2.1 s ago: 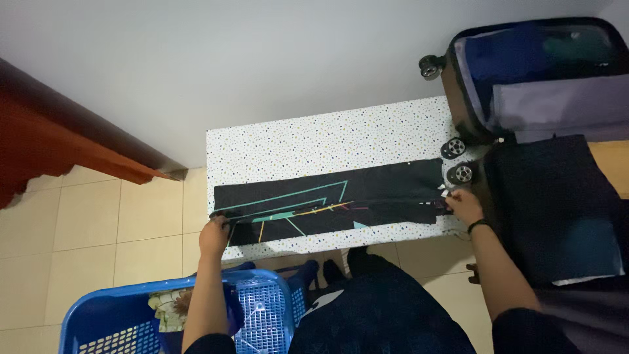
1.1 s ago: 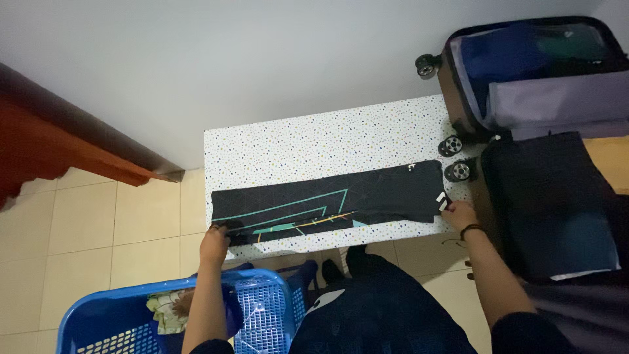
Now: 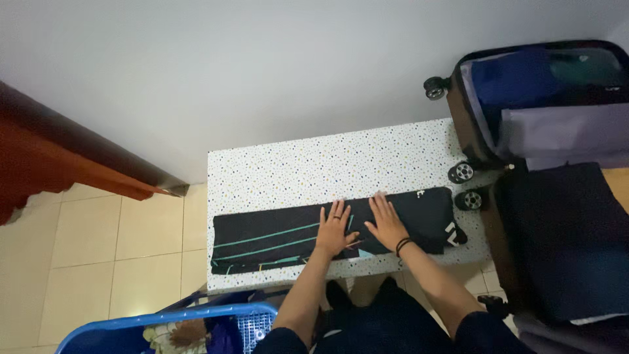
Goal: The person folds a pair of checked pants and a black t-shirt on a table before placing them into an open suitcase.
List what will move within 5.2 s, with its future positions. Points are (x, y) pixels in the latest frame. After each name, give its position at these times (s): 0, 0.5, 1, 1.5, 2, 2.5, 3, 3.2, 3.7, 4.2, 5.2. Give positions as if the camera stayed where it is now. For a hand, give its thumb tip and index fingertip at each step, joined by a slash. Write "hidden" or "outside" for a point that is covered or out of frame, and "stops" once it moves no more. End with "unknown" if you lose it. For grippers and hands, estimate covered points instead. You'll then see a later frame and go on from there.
black t-shirt with teal line print: (336, 231) (334, 227) (332, 228) (329, 229) (331, 228) (342, 229) (347, 233) (348, 233) (350, 233) (348, 232) (338, 236)
left hand: (357, 235)/(348, 205) (320, 224)/(302, 199) (259, 222)/(234, 206) (231, 226)/(209, 215) (346, 210)/(341, 201) (396, 213)/(385, 202) (385, 206)/(381, 204) (380, 208)/(381, 205) (383, 223)/(386, 222) (416, 226)/(412, 205) (326, 234)/(306, 211)
right hand: (366, 222)/(372, 197) (374, 216)/(382, 192) (398, 211)/(410, 189) (416, 215)/(430, 194) (437, 214)/(442, 200) (446, 203)/(446, 197) (441, 193)/(440, 189) (443, 196)/(442, 191) (455, 228)/(453, 224) (419, 227)/(420, 202) (424, 225)/(428, 201)

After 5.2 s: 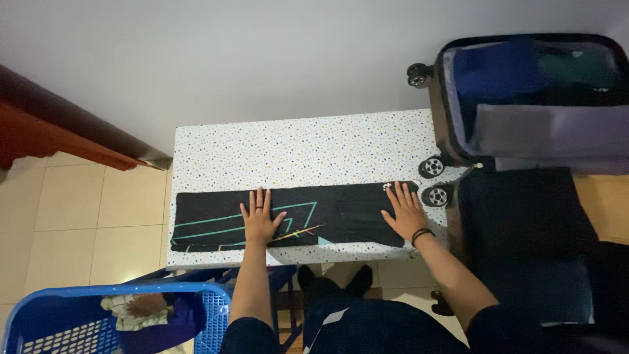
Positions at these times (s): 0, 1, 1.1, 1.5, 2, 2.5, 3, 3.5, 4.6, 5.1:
black t-shirt with teal line print: (297, 216) (291, 213) (292, 213) (296, 214) (295, 214) (310, 212) (322, 209) (328, 208) (308, 218) (297, 215)
left hand: (286, 213)/(267, 190) (211, 205)/(188, 191) (208, 202)/(183, 190) (239, 193)/(224, 178) (325, 205)/(318, 190) (360, 208)/(352, 190) (369, 189)/(365, 177) (374, 188)/(370, 174) (339, 196)/(349, 189) (348, 192)/(349, 196)
right hand: (383, 212)/(389, 188) (387, 207)/(408, 189) (390, 210)/(414, 194) (392, 208)/(417, 204) (398, 201)/(405, 203) (411, 199)/(415, 201) (424, 193)/(425, 193) (428, 188)/(430, 187) (380, 192)/(382, 186) (351, 204)/(347, 198)

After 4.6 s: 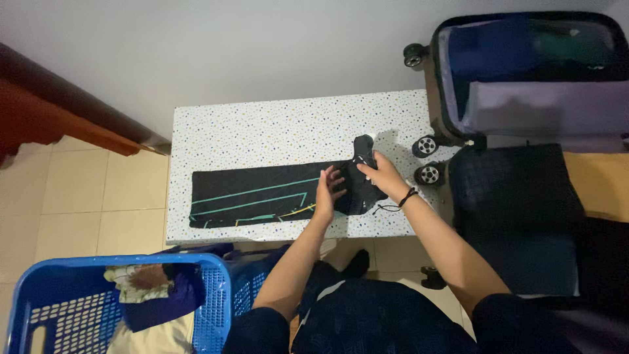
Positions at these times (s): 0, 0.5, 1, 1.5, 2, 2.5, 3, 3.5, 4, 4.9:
black t-shirt with teal line print: (290, 193) (279, 191) (268, 190) (263, 191) (265, 190) (275, 191) (306, 185) (302, 184) (295, 187) (295, 188)
left hand: (322, 173)/(333, 167) (330, 169)/(332, 174) (306, 186)/(296, 173) (322, 191)/(308, 166) (314, 195)/(303, 170) (329, 186)/(326, 174) (363, 168)/(359, 162) (353, 168)/(355, 169) (328, 172)/(330, 166) (288, 181)/(284, 175)
right hand: (360, 166)/(362, 161) (333, 180)/(330, 175) (344, 184)/(348, 167) (323, 191)/(328, 166) (340, 184)/(356, 168) (344, 187)/(347, 184) (368, 180)/(378, 169) (355, 186)/(357, 175) (317, 229)/(320, 211) (308, 230)/(306, 221)

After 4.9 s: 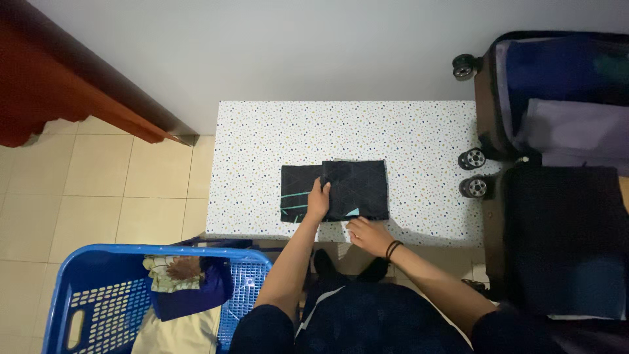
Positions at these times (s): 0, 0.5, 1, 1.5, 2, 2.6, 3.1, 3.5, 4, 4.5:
black t-shirt with teal line print: (336, 191) (335, 189) (336, 188) (338, 189) (362, 179) (346, 181) (333, 182) (333, 185) stops
left hand: (328, 183)/(323, 176) (341, 192)/(327, 171) (341, 209)/(334, 179) (336, 193)/(330, 175) (362, 183)/(355, 164) (341, 172)/(339, 168) (317, 182)/(312, 174) (304, 181)/(293, 175) (330, 205)/(334, 220) (333, 208)/(340, 228)
right hand: (351, 235)/(348, 226) (353, 193)/(357, 170) (358, 195)/(369, 171) (374, 189)/(378, 190) (389, 172)/(393, 165) (343, 184)/(347, 179) (337, 189)/(336, 165) (334, 190)/(335, 168) (330, 171)/(334, 153) (330, 171)/(338, 159)

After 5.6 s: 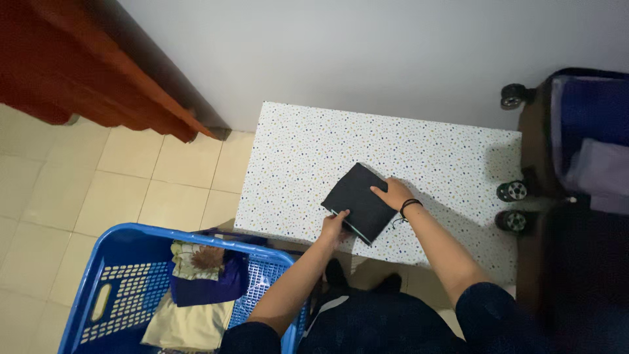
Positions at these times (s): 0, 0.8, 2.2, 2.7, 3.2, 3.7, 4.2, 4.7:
black t-shirt with teal line print: (361, 203) (358, 204) (367, 207) (366, 204) (364, 205) (364, 204) (365, 200) (373, 198)
left hand: (348, 212)/(347, 215) (343, 209)/(342, 213) (364, 221)/(360, 223) (361, 219)/(347, 215) (362, 213)/(355, 211) (355, 212)/(342, 212) (353, 208)/(343, 202) (358, 201)/(346, 194)
right hand: (372, 189)/(385, 186) (371, 194)/(379, 190) (375, 192)/(372, 179) (375, 188)/(371, 177) (370, 193)/(374, 176) (371, 191)/(371, 174) (372, 190)/(377, 173) (383, 190)/(389, 175)

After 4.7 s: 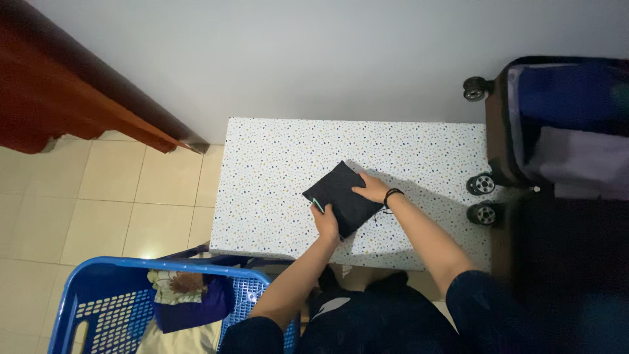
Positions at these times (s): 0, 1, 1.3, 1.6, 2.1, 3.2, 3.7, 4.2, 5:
black t-shirt with teal line print: (344, 199) (414, 184) (431, 180) (452, 176) (482, 167) (566, 148) outside outside outside
left hand: (328, 204)/(317, 199) (394, 172)/(385, 166) (415, 164)/(405, 157) (437, 156)/(427, 147) (469, 144)/(461, 135) (556, 116)/(545, 106) (624, 148)/outside outside outside
right hand: (352, 190)/(359, 174) (429, 183)/(443, 172) (451, 181)/(467, 173) (474, 181)/(487, 173) (502, 176)/(516, 169) (585, 161)/(600, 153) outside outside outside

